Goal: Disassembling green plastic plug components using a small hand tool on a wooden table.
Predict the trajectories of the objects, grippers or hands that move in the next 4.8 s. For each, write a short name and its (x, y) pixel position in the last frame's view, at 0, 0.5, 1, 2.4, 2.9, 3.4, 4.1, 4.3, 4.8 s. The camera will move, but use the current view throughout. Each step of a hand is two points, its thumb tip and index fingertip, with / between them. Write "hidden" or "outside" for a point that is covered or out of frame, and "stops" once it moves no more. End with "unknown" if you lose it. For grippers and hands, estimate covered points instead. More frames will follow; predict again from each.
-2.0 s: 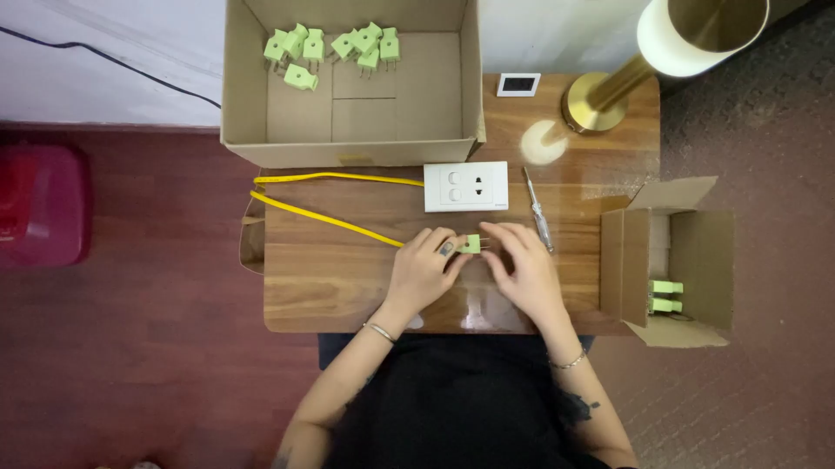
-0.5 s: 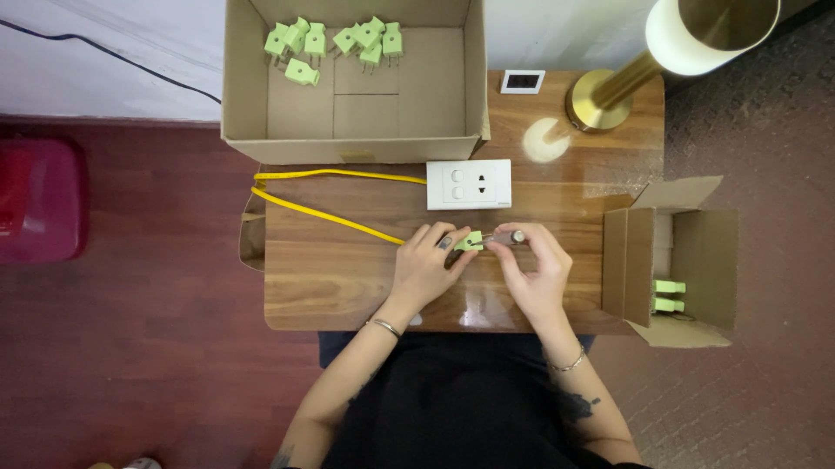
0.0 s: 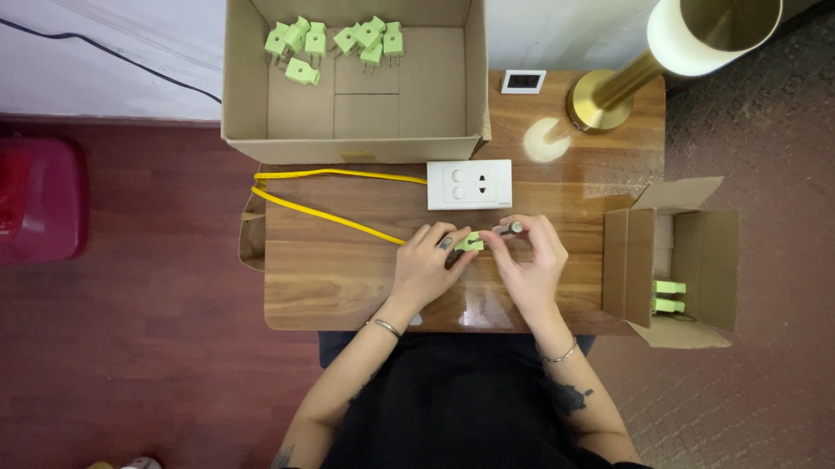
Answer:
clear-handled tester screwdriver: (505, 231) (495, 233) (491, 246) (486, 242) (483, 245) (487, 234) (483, 232) (489, 246) (484, 234)
right hand: (483, 229)/(504, 225) (473, 234)/(488, 228) (486, 244)/(472, 236) (476, 246)/(467, 237) (463, 252)/(476, 234) (475, 248)/(481, 213) (481, 241)/(470, 219) (466, 255)/(486, 236) (488, 235)/(469, 228)

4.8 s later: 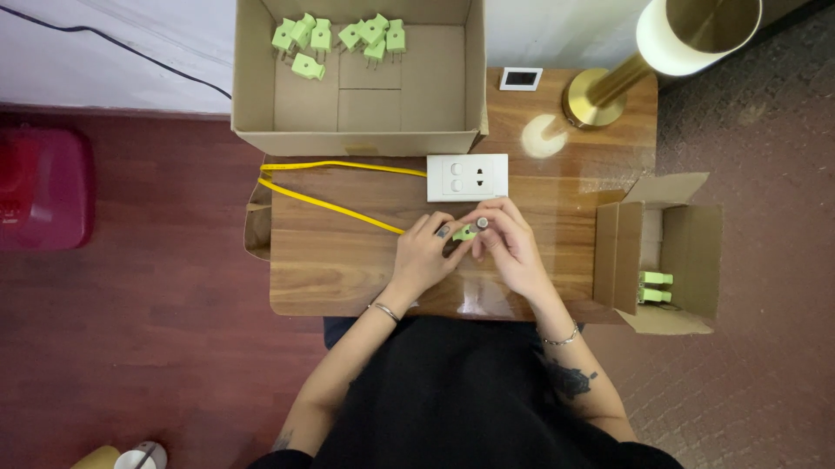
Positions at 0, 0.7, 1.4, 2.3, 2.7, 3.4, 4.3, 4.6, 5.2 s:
clear-handled tester screwdriver: (480, 224) (483, 231) (488, 229) (486, 224) (518, 224) (542, 194) stops
right hand: (484, 225)/(466, 219) (467, 237)/(472, 225) (467, 236)/(476, 223) (472, 230)/(475, 216) (509, 225)/(517, 213) (541, 209)/(547, 203) (496, 228)/(490, 219) (497, 227)/(491, 220) (473, 255)/(473, 236)

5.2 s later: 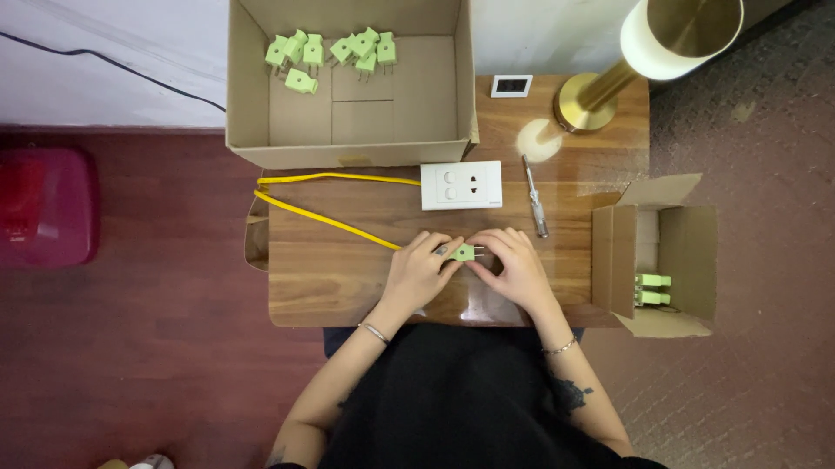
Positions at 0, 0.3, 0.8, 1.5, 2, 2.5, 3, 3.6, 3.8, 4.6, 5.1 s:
green plug cover half: (463, 253) (460, 252) (461, 252) (473, 229) (468, 234) (487, 226) stops
metal plug prong: (479, 248) (479, 248) (478, 248) hidden hidden (476, 249) (477, 248) (477, 248) (478, 248) (494, 239) (484, 238)
left hand: (457, 264)/(461, 244) (453, 266)/(452, 235) (434, 254)/(439, 252) stops
right hand: (469, 263)/(468, 244) (467, 263)/(467, 244) (468, 263)/(466, 244) (480, 240)/(480, 222) (481, 237)/(472, 232) (498, 235)/(493, 228) (492, 244)/(488, 241) (483, 250)/(482, 251) (483, 249)/(482, 251) (496, 243)/(501, 245) (479, 263)/(481, 258)

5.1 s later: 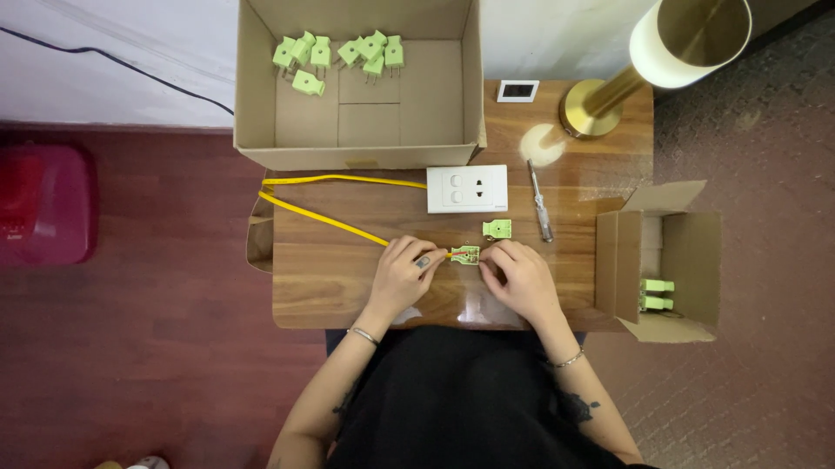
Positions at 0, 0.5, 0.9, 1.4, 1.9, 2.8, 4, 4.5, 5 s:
metal plug prong: (480, 261) (486, 257) (495, 246) hidden hidden hidden hidden (495, 245) (482, 256)
left hand: (441, 256)/(444, 255) (441, 256)/(444, 254) (441, 255)/(444, 254) (440, 257)/(444, 255) (428, 261)/(443, 256) (454, 234)/(465, 230) (465, 263)/(465, 244) stops
right hand: (483, 266)/(485, 261) (486, 262)/(488, 259) (496, 253)/(497, 251) (481, 257)/(480, 247) (473, 264)/(473, 245) (473, 264)/(474, 246) (486, 255)/(486, 243) (495, 250)/(497, 249) (487, 258)/(487, 256)

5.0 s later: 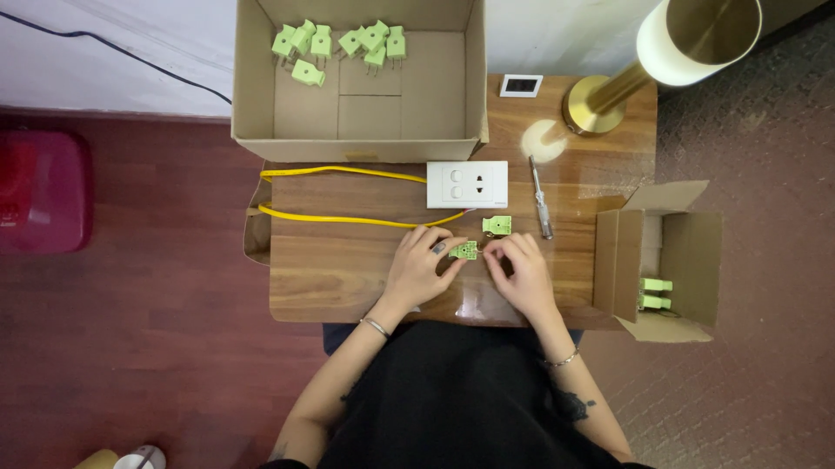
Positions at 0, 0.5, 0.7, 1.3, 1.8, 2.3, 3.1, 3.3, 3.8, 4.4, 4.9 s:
right hand: (487, 255)/(486, 253) (482, 257)/(483, 255) (489, 251)/(489, 249) (504, 241)/(504, 239) (486, 248)/(487, 247) (484, 245)/(481, 244) (486, 248)/(484, 240) (504, 236)/(499, 228) (496, 239)/(495, 224) (497, 237)/(496, 219) (494, 244)/(502, 222)

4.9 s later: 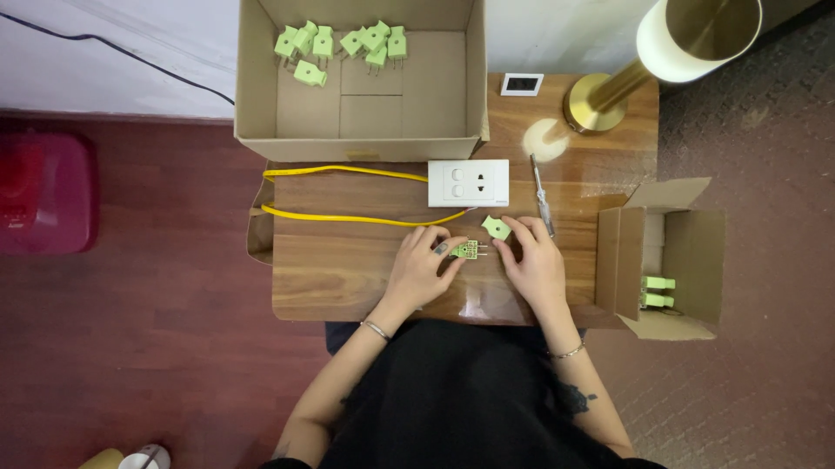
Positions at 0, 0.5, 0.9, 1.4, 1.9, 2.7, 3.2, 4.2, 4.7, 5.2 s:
green plug cover half: (496, 228) (477, 242) (467, 248) stops
left hand: (463, 258)/(464, 242) (457, 261)/(463, 231) (455, 261)/(460, 230) (456, 260)/(462, 234) (460, 261)/(459, 248) (459, 267)/(457, 259) (463, 241)/(461, 242) (462, 255)/(457, 250) (460, 257)/(460, 250) (460, 263)/(456, 257)
right hand: (495, 243)/(503, 220) (477, 255)/(478, 231) (471, 260)/(470, 238) (469, 261)/(467, 240) (468, 263)/(467, 246) (470, 265)/(473, 256) (470, 263)/(472, 246) stops

